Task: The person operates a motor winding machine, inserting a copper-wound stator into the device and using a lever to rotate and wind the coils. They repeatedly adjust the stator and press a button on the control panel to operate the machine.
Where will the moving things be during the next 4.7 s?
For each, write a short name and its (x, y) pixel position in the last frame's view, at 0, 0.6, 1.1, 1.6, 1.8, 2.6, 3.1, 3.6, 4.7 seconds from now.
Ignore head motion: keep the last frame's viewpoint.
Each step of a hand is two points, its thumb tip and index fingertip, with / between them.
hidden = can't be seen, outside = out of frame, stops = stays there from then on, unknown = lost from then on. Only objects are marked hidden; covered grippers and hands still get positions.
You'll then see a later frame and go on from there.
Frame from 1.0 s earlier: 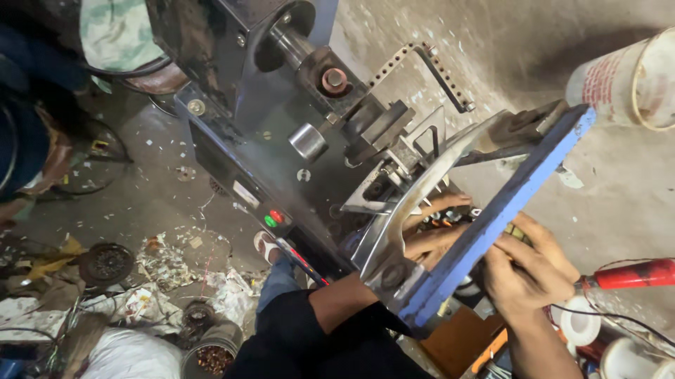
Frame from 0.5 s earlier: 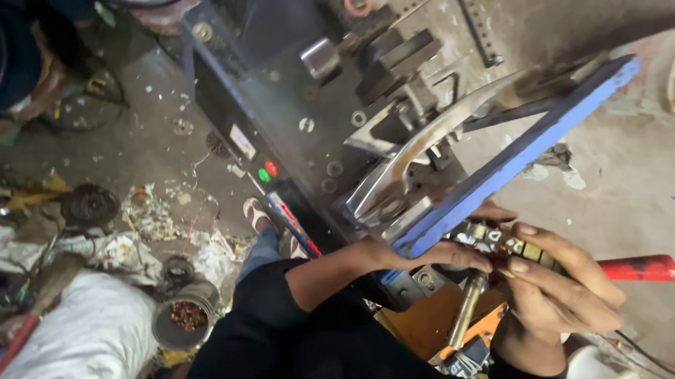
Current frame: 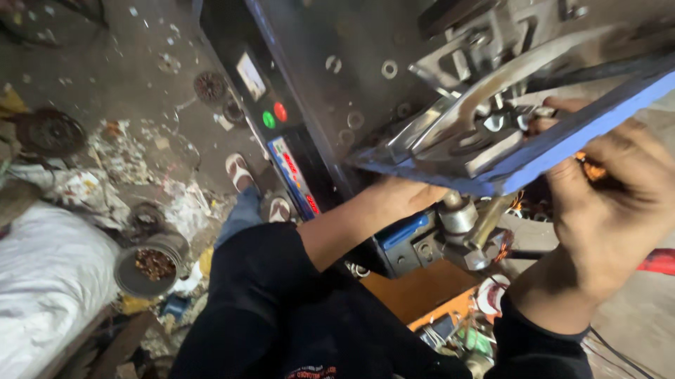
copper-wound stator with shaft: (536, 160) (534, 158) (529, 157) (527, 154) (526, 151) (533, 145) hidden hidden (534, 129)
left hand: (458, 147)/(484, 128) (460, 147)/(476, 128) (460, 140)/(479, 121) (457, 142)/(478, 116) (451, 148)/(474, 128) (465, 135)/(489, 127) (286, 175)/(264, 142) (275, 179)/(277, 145) (473, 91)/(497, 70)
right hand: (537, 137)/(556, 121) (528, 141)/(546, 114) (533, 149)/(547, 115) (532, 113)/(547, 93) (528, 119)/(548, 94) (554, 125)/(552, 100) unknown

